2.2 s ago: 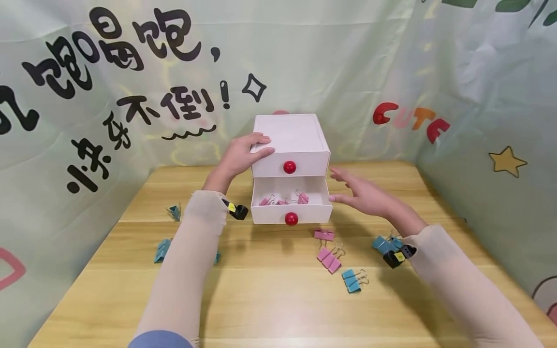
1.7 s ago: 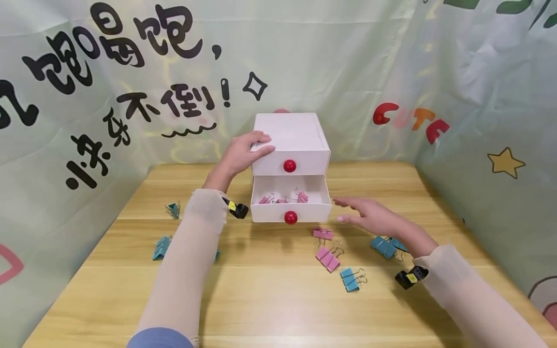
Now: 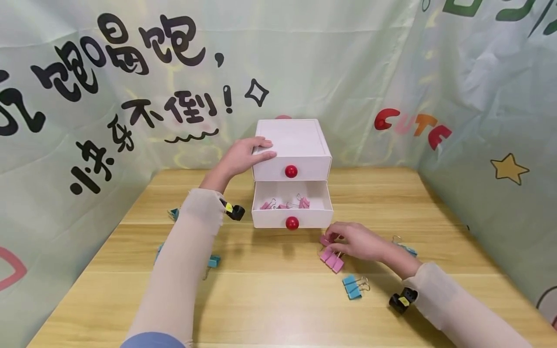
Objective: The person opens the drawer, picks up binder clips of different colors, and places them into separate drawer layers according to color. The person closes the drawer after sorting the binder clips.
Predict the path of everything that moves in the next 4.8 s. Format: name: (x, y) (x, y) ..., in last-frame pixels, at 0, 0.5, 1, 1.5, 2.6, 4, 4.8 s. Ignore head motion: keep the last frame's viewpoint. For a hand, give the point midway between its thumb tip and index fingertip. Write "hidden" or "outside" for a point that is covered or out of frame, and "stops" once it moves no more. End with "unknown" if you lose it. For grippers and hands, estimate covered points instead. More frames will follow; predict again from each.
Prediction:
pink binder clip: (326, 241) (327, 236) (328, 234) (332, 234) (345, 211) (322, 194) (309, 206)
pink binder clip: (332, 260) (337, 253) (339, 250) (345, 251) stops
right hand: (331, 246) (333, 241) (335, 237) (338, 231) (350, 207) (324, 189) (318, 190)

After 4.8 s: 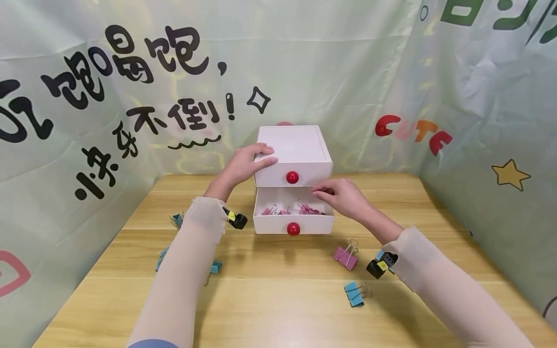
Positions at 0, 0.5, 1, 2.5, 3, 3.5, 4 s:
pink binder clip: (346, 257) (346, 257) (346, 257) (345, 257) (347, 252) (347, 241) (346, 227)
right hand: (318, 195) (331, 203) (345, 219) (347, 257) (350, 253) (349, 240) (350, 227)

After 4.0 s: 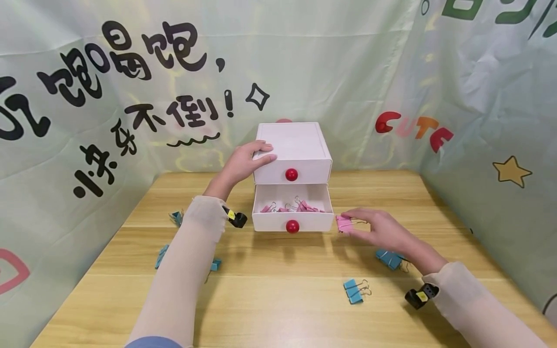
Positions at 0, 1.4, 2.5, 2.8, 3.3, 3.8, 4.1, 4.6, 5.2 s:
pink binder clip: (346, 224) (327, 200) (309, 198) stops
right hand: (350, 224) (332, 204) (322, 196) (333, 193) (333, 214) (328, 231) (321, 239) (307, 242) (300, 236)

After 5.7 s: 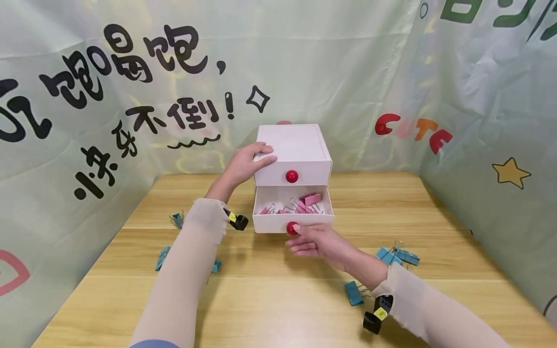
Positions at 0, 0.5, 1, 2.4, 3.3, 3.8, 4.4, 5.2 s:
white middle drawer with red knob: (293, 216) (293, 213) (293, 208) (292, 196) stops
right hand: (298, 232) (295, 227) (295, 219) (294, 202) (299, 220) (292, 220) (293, 221) (291, 227)

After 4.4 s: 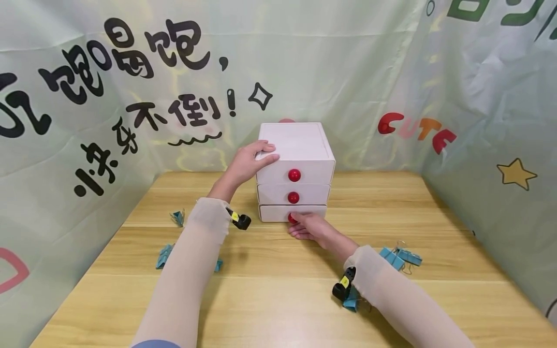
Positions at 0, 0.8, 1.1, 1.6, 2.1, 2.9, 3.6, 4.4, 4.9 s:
white bottom drawer with red knob: (292, 215) (292, 217) (292, 222) (293, 226) stops
right hand: (295, 220) (293, 226) (293, 234) (294, 244) (295, 242) (303, 249) (324, 249) (349, 292) (356, 300)

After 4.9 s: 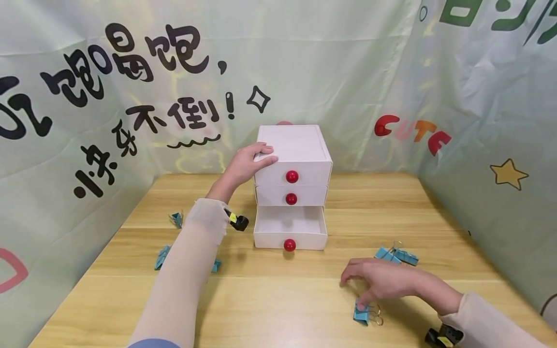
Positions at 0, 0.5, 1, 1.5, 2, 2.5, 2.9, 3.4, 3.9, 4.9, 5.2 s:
blue binder clip: (362, 313) (366, 312) (368, 312) (352, 304) (351, 303) (336, 281) (327, 263) (319, 239) (313, 225) (302, 221) (301, 221)
right hand: (353, 299) (365, 308) (381, 313) (364, 300) (356, 305) (340, 283) (331, 264) (325, 240) (317, 225) (306, 221) (305, 221)

